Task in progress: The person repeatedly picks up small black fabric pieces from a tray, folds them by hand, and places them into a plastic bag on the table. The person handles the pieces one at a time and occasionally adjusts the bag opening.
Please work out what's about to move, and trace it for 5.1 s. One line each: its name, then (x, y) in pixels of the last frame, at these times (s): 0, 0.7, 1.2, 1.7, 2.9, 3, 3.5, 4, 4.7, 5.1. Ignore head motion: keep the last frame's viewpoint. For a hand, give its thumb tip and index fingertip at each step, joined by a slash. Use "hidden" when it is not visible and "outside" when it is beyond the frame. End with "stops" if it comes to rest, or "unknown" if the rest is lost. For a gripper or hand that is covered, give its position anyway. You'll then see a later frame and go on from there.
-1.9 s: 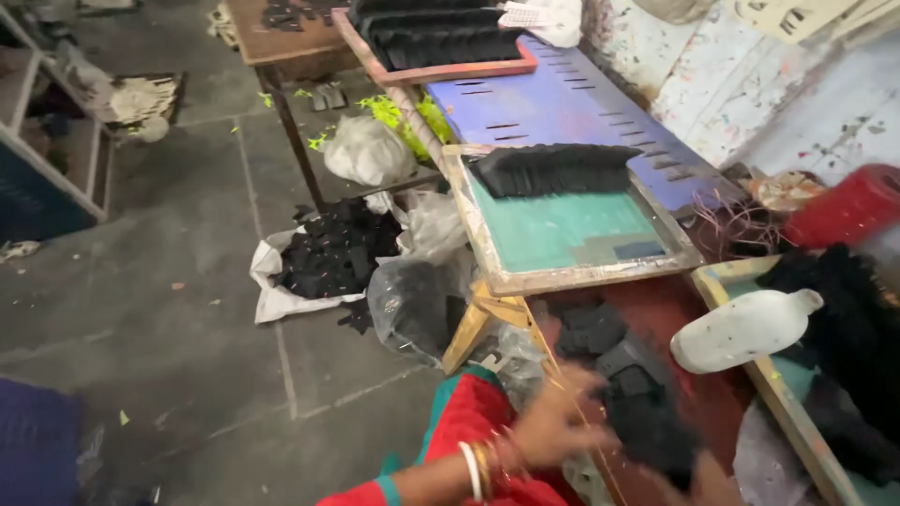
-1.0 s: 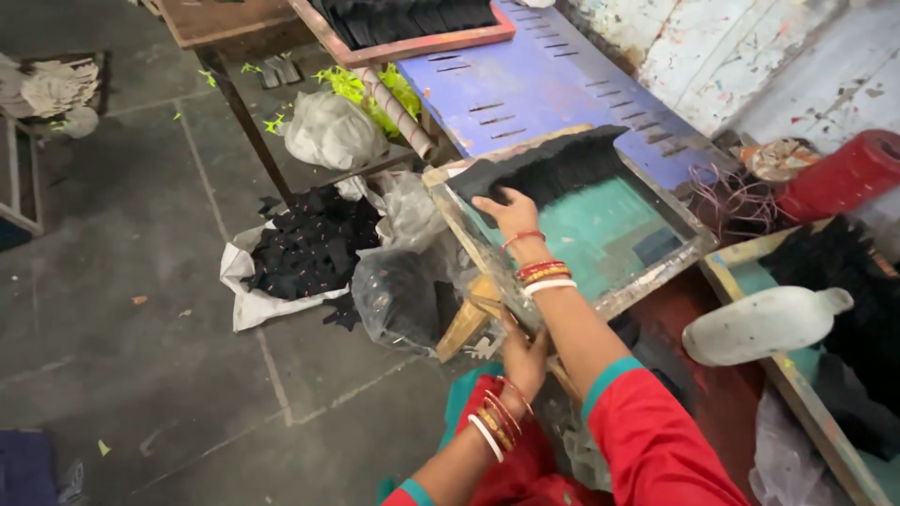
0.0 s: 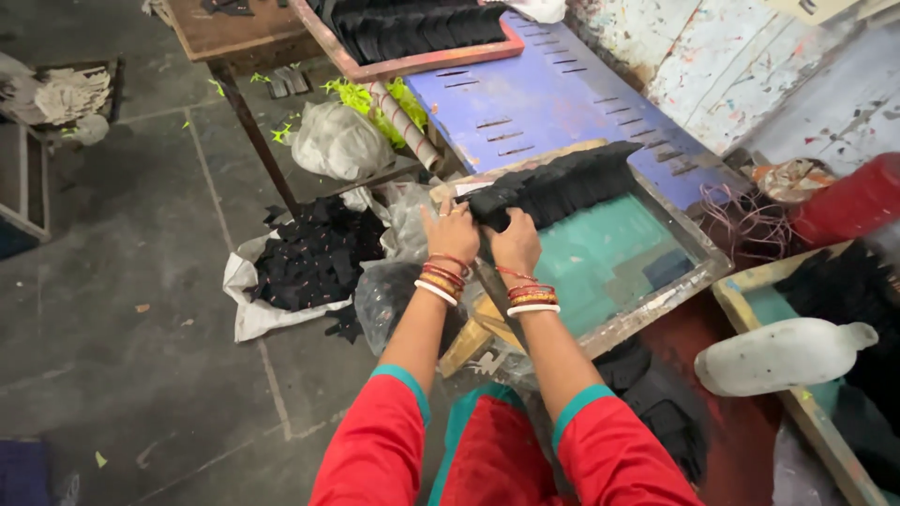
stack of black fabric pieces: (492, 207) (503, 228) hidden hidden hidden hidden hidden hidden hidden hidden
stack of black fabric pieces: (671, 415) (671, 415) (671, 415) (696, 450) (680, 463) (679, 463) (687, 470) outside outside outside
left hand: (472, 220)/(467, 208) (513, 208)/(479, 166) (504, 217)/(468, 166) (681, 464)/(664, 405) (647, 493)/(674, 463) (648, 493)/(677, 465) outside/(686, 471) outside/(720, 457) outside/(726, 494) outside/(716, 496)
right hand: (484, 226)/(508, 210) (531, 246)/(514, 241) (675, 350)/(654, 329) (720, 443)/(719, 436) (657, 415)/(666, 406) (657, 409)/(661, 406) (673, 460)/(666, 417) outside/(743, 466) outside/(754, 480) outside/(742, 482)

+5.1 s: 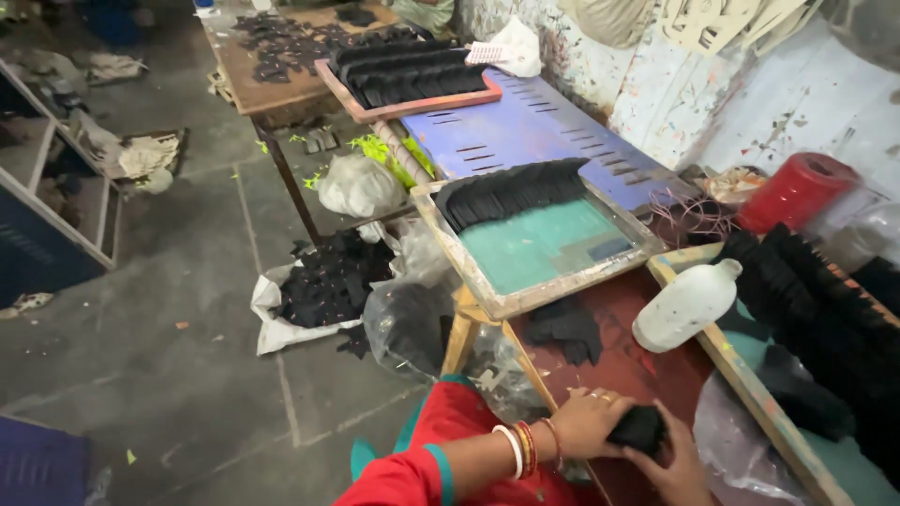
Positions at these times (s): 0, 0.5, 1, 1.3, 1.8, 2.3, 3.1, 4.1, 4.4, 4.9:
stack of black fabric pieces: (638, 429) (633, 427) (632, 431) (632, 430) (626, 430) (633, 402) (638, 421) (593, 243) (595, 194) (594, 209)
left hand: (621, 452)/(630, 400) (618, 448)/(615, 412) (623, 453)/(627, 406) (621, 450)/(612, 414) (602, 447)/(613, 411) (619, 429)/(611, 394) (579, 417)/(581, 394) (461, 435)/(461, 423) (445, 451)/(446, 440) (441, 472)/(449, 458)
right hand: (630, 448)/(662, 401) (612, 442)/(645, 394) (608, 446)/(661, 398) (613, 445)/(644, 401) (621, 450)/(649, 415) (632, 449)/(629, 433) (629, 441)/(647, 427) (581, 258)/(600, 249) (585, 206)/(603, 200) (586, 229)/(606, 217)

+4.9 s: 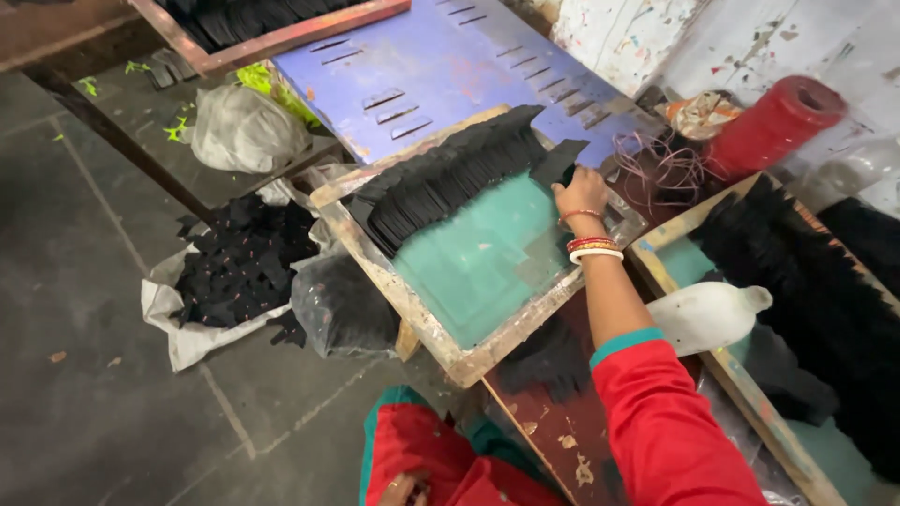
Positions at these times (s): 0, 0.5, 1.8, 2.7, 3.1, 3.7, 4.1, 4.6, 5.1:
stack of black fabric pieces: (544, 361) (544, 361) (544, 361) (586, 425) (601, 416) (631, 437) (627, 441) (627, 442) (609, 416)
left hand: (423, 487)/(428, 472) (419, 487)/(423, 471) (497, 436)/(487, 406) (583, 425)/(542, 358) (585, 440)/(564, 391) (601, 453)/(613, 396) (603, 458)/(599, 385) (608, 462)/(615, 406) (607, 444)/(595, 395)
right hand: (550, 190)/(573, 170) (542, 180)/(574, 154) (585, 316)/(581, 311) (606, 405)/(607, 368) (595, 447)/(619, 384) (614, 462)/(653, 394) (619, 466)/(657, 395) (607, 460)/(644, 399) (610, 444)/(635, 391)

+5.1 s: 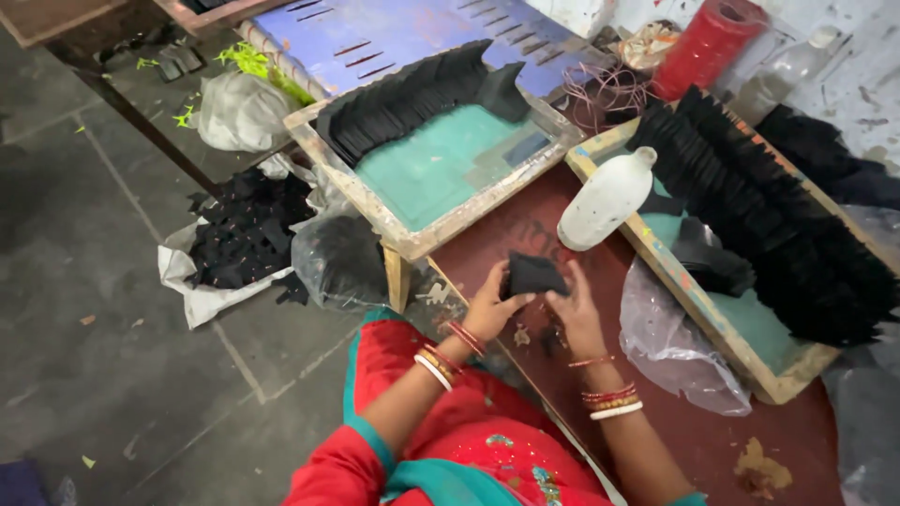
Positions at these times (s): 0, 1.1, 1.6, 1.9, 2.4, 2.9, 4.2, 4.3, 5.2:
stack of black fabric pieces: (534, 275) (541, 296) (532, 295) (499, 189) (484, 115) (500, 103) (483, 101) (486, 103) (502, 100)
left hand: (535, 300)/(525, 263) (526, 311)/(534, 268) (513, 312)/(520, 265) (434, 321)/(427, 300) (414, 371)/(418, 358) (423, 377)/(426, 367) (418, 368)/(420, 358) (418, 369)/(421, 359) (419, 376)/(423, 363)
right hand: (538, 302)/(563, 261) (540, 319)/(551, 291) (534, 313)/(541, 295) (495, 215)/(508, 197) (478, 125)/(493, 107) (486, 124)/(514, 91) (464, 111)/(507, 93) (466, 115)/(508, 97) (474, 101)/(521, 89)

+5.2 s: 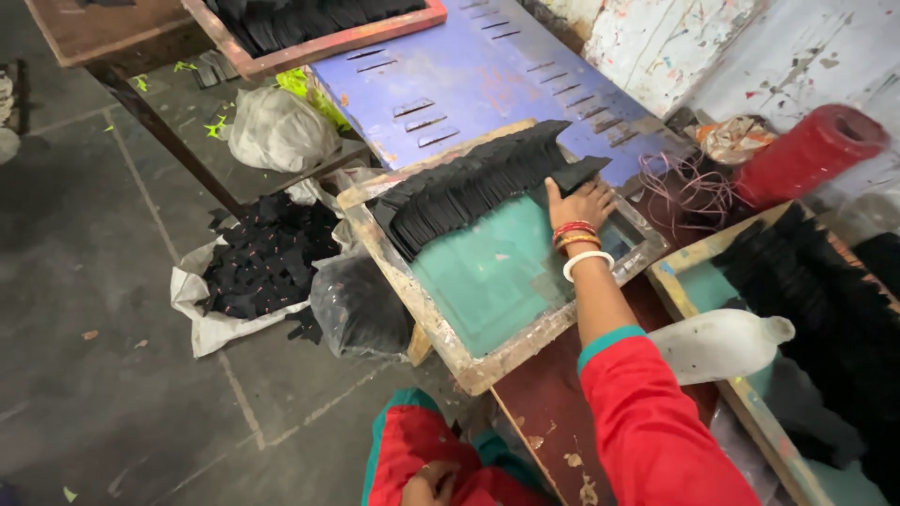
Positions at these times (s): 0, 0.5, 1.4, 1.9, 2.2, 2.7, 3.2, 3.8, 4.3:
stack of black fabric pieces: (574, 179) (576, 176) (589, 199) stops
stack of black fabric pieces: (816, 422) (816, 422) (816, 422) (816, 422) (816, 422) (816, 422) (816, 422) (816, 422) (780, 394)
left hand: (450, 478)/(455, 463) (453, 476)/(456, 465) (457, 459)/(461, 449) (464, 465)/(467, 455) (462, 477)/(463, 467) (505, 499)/(507, 487) outside (758, 495)/(763, 466) (800, 445)/(834, 379)
right hand: (547, 181)/(600, 173) (548, 189)/(601, 176) outside/(535, 501) unknown

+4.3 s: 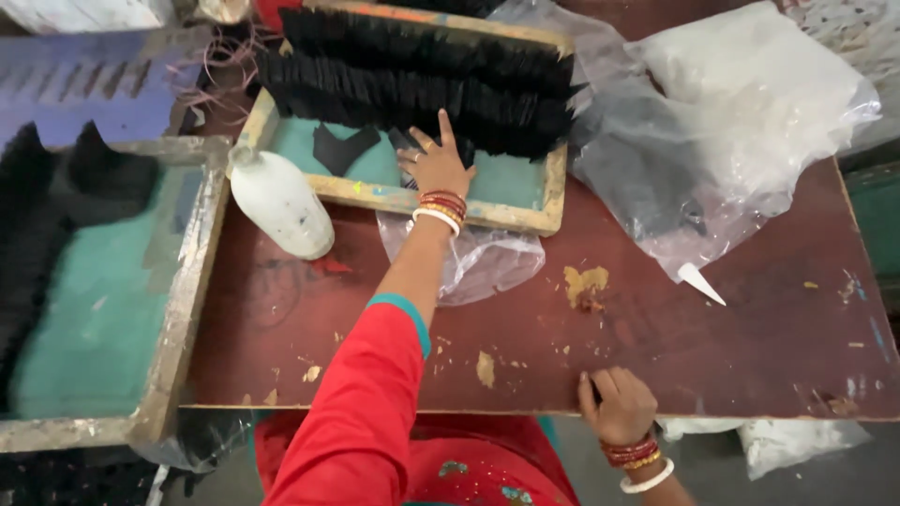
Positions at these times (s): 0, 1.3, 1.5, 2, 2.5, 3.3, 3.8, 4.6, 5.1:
stack of black fabric pieces: (430, 152) (461, 351) (474, 329) (480, 365) (472, 288) (446, 237) stops
V-shaped black fabric piece: (343, 149) (343, 149) (343, 149) (343, 149) (343, 149) (343, 149) (391, 194) (457, 255) (454, 326)
left hand: (475, 168)/(437, 108) (455, 373)/(458, 279) (454, 367)/(435, 302) (467, 366)/(461, 334) (470, 309)/(465, 256) (371, 333)/(340, 300) (391, 343)/(365, 320) (438, 323)/(428, 307) (436, 343)/(436, 330)
right hand: (586, 370)/(596, 382) (468, 380)/(469, 341) (471, 365)/(477, 340) (480, 384)/(493, 317) (479, 303)/(486, 263) (409, 179)/(409, 154) (330, 130)/(325, 118) (481, 218)/(468, 206) (463, 331)/(453, 308)

